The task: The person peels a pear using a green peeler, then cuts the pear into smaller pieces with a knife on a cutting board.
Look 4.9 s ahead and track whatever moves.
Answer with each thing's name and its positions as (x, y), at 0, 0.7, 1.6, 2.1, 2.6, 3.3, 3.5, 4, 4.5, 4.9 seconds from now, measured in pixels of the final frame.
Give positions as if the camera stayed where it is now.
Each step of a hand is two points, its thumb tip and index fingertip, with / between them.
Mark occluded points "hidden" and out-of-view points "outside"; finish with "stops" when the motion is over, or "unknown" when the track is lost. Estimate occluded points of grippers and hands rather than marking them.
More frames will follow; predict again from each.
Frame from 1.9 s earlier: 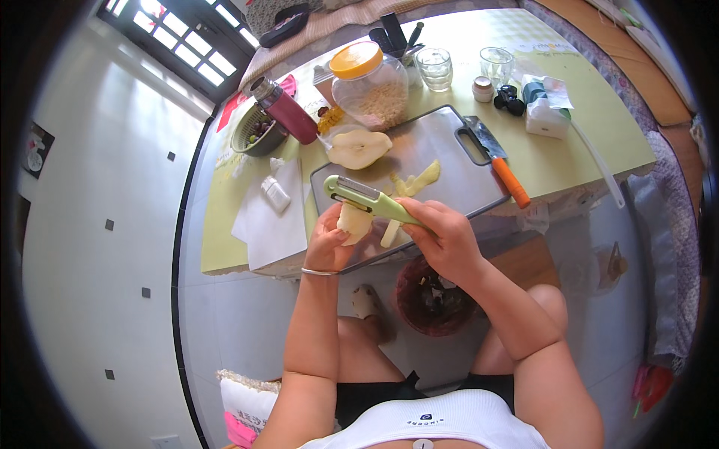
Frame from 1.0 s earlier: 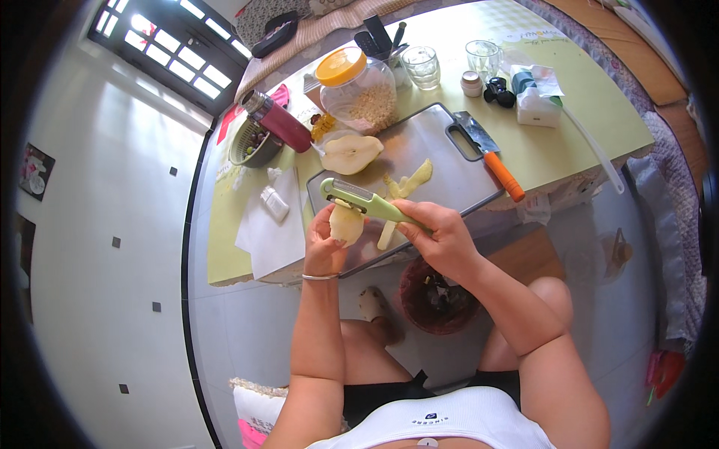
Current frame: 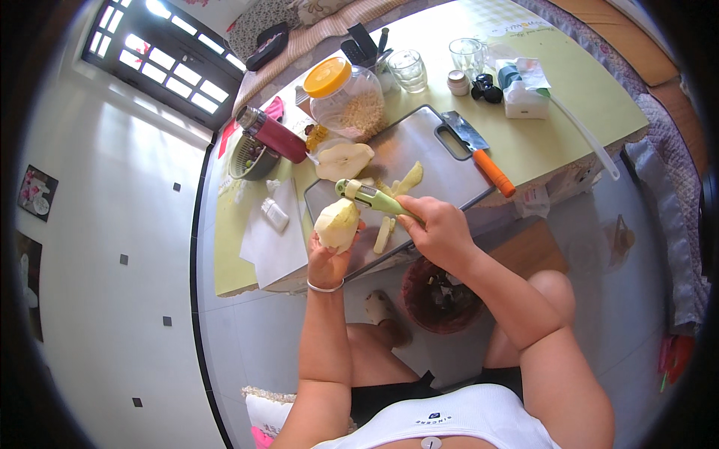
green vegetable peeler: (380, 200) (395, 184) (349, 218) (363, 212) (374, 199) (347, 217) (348, 217) (359, 211) (367, 206) (390, 195)
peeled pear half: (336, 224) (316, 226) (330, 225) (324, 226) (311, 228) (321, 223) (325, 225) (318, 226) (312, 230) (353, 249)
left hand: (331, 245)/(338, 204) (307, 247)/(320, 205) (330, 239)/(328, 205) (321, 246)/(320, 207) (307, 253)/(317, 205) (319, 238)/(323, 202) (326, 237)/(328, 202) (315, 247)/(319, 207) (308, 256)/(318, 208) (338, 269)/(345, 216)
right hand: (400, 217)/(398, 202) (419, 199)/(411, 178) (378, 245)/(368, 209) (385, 236)/(379, 204) (398, 223)/(388, 197) (372, 251)/(366, 210) (374, 248)/(367, 209) (382, 237)/(375, 204) (390, 229)/(381, 202) (421, 204)/(403, 189)

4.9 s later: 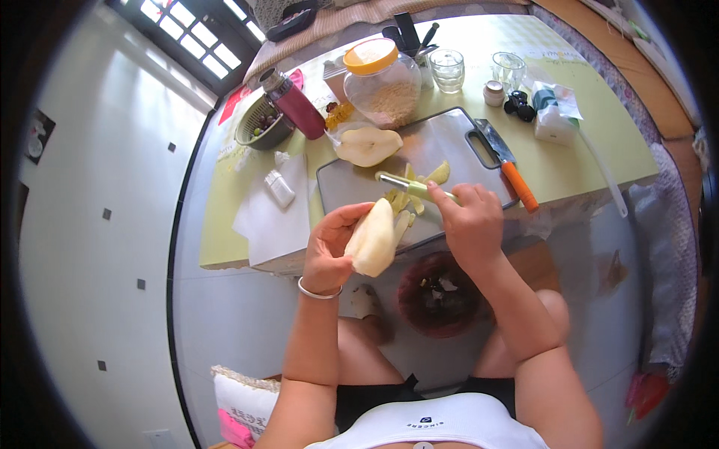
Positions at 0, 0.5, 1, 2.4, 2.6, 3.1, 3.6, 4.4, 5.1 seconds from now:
green vegetable peeler: (417, 189) (435, 180) (436, 173) (436, 174) (435, 175) (434, 174) (434, 174) (422, 182) (415, 184)
peeled pear half: (373, 238) (407, 348) (402, 352) (391, 335) (387, 322) (372, 238) (361, 211) (340, 198) (335, 195)
left hand: (358, 257)/(366, 202) (373, 387)/(420, 290) (348, 404)/(420, 326) (343, 377)/(407, 298) (345, 365)/(402, 273) (338, 254)/(380, 206) (333, 226)/(361, 194) (316, 207)/(350, 194) (314, 204)/(349, 185)
right hand: (446, 204)/(431, 185) (462, 199)/(452, 177) (459, 196)/(455, 169) (457, 195)/(453, 170) (457, 195)/(453, 170) (458, 195)/(454, 171) (457, 196)/(458, 170) (447, 204)/(449, 181) (438, 207)/(439, 191)

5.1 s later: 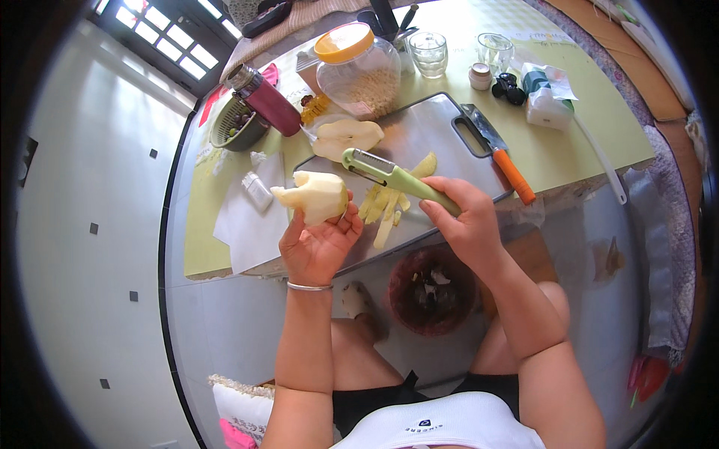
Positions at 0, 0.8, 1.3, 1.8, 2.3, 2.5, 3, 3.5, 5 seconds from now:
green vegetable peeler: (399, 180) (381, 192) (370, 200) (373, 198) (377, 192) (377, 189) (397, 178) (386, 188) (423, 171)
peeled pear half: (313, 196) (320, 200) (320, 202) (324, 206) (323, 205) (322, 207) (323, 208) (333, 212) (402, 390)
left hand: (290, 208)/(328, 184) (295, 209)/(329, 183) (304, 210)/(333, 185) (307, 216)/(332, 186) (303, 220)/(332, 183) (299, 222)/(332, 184) (297, 226)/(332, 181) (306, 234)/(340, 186) (349, 435)/(440, 362)
right hand: (425, 203)/(425, 186) (401, 223)/(395, 212) (391, 235)/(392, 202) (398, 228)/(396, 195) (400, 221)/(402, 190) (401, 219)/(402, 190) (419, 207)/(419, 179) (412, 215)/(410, 188) (442, 197)/(441, 171)

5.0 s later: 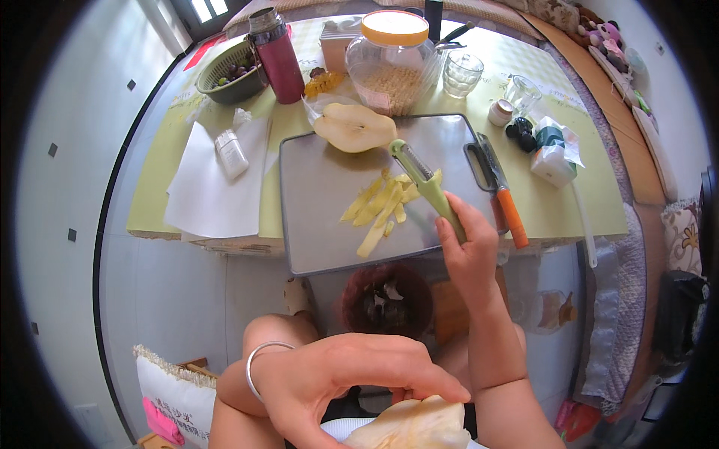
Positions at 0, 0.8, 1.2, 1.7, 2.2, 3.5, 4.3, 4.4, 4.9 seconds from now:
green vegetable peeler: (429, 187) (429, 186) (439, 183) (445, 180) (442, 182) (432, 186) stops
peeled pear half: (413, 428) (390, 302) (389, 273) (400, 273) (395, 384) (381, 436) (401, 418) (407, 422) (373, 277)
left hand: outside/(454, 399) (362, 347)/(413, 249) (368, 316)/(393, 224) (378, 305)/(389, 227) (334, 395)/(410, 343) (302, 446)/(383, 436) (329, 431)/(395, 411) (336, 437)/(401, 413) (297, 288)/(373, 240)
right hand: (441, 219)/(448, 192) (442, 216)/(448, 189) (450, 216)/(457, 188) (454, 214)/(461, 187) (452, 215)/(458, 189) (446, 216)/(452, 190) stops

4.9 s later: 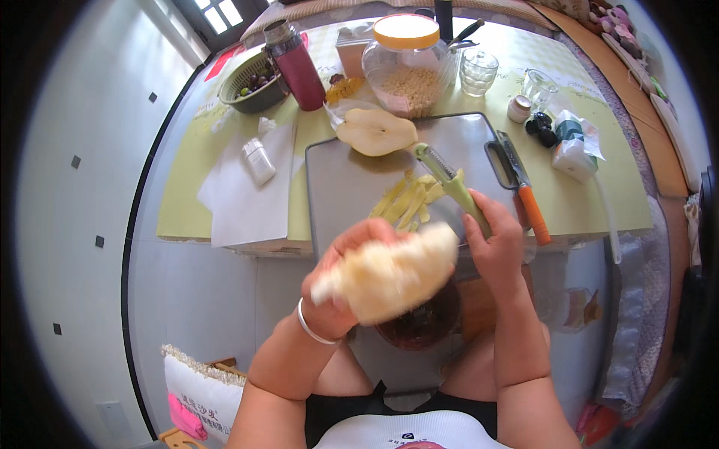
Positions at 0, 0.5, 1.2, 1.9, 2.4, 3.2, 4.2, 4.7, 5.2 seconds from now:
green vegetable peeler: (454, 186) (455, 186) (436, 191) (435, 190) (428, 193) (414, 199) (422, 197) (456, 179) (455, 188)
peeled pear half: (391, 275) (365, 206) (356, 196) (355, 194) (359, 195) (363, 199) (366, 199) (354, 196) (379, 214)
left hand: (319, 285)/(392, 240) (319, 219)/(372, 177) (318, 200)/(358, 168) (323, 196)/(366, 178) (329, 195)/(366, 177) (337, 204)/(363, 181) (340, 206)/(361, 177) (327, 210)/(356, 171) (344, 235)/(372, 179)
right hand: (468, 215)/(471, 190) (468, 217)/(473, 190) (449, 226)/(450, 201) (449, 226)/(458, 196) (440, 234)/(447, 203) (428, 238)/(437, 202) (438, 231)/(443, 198) (457, 217)/(466, 188) (466, 220)/(473, 191)

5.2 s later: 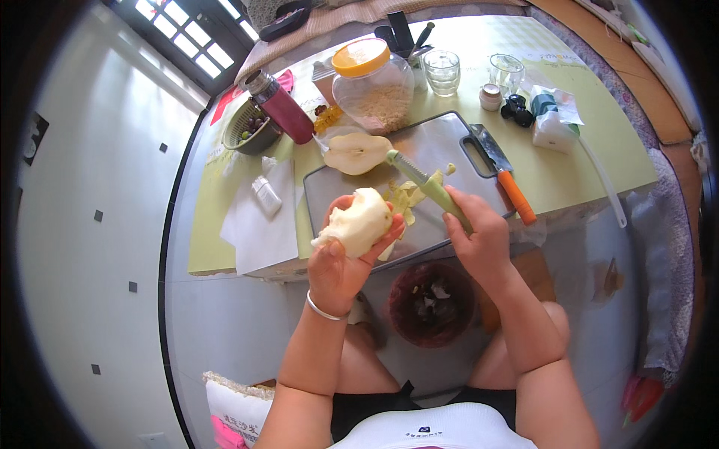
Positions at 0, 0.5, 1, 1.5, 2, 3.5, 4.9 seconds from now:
peeled pear half: (357, 223) (400, 348) (398, 386) (401, 387) (407, 373) (382, 245) (361, 399)
left hand: (327, 245)/(350, 195) (354, 385)/(405, 306) (338, 424)/(382, 380) (338, 427)/(383, 387) (355, 421)/(391, 366) (334, 255)/(382, 212) (327, 394)/(363, 407)

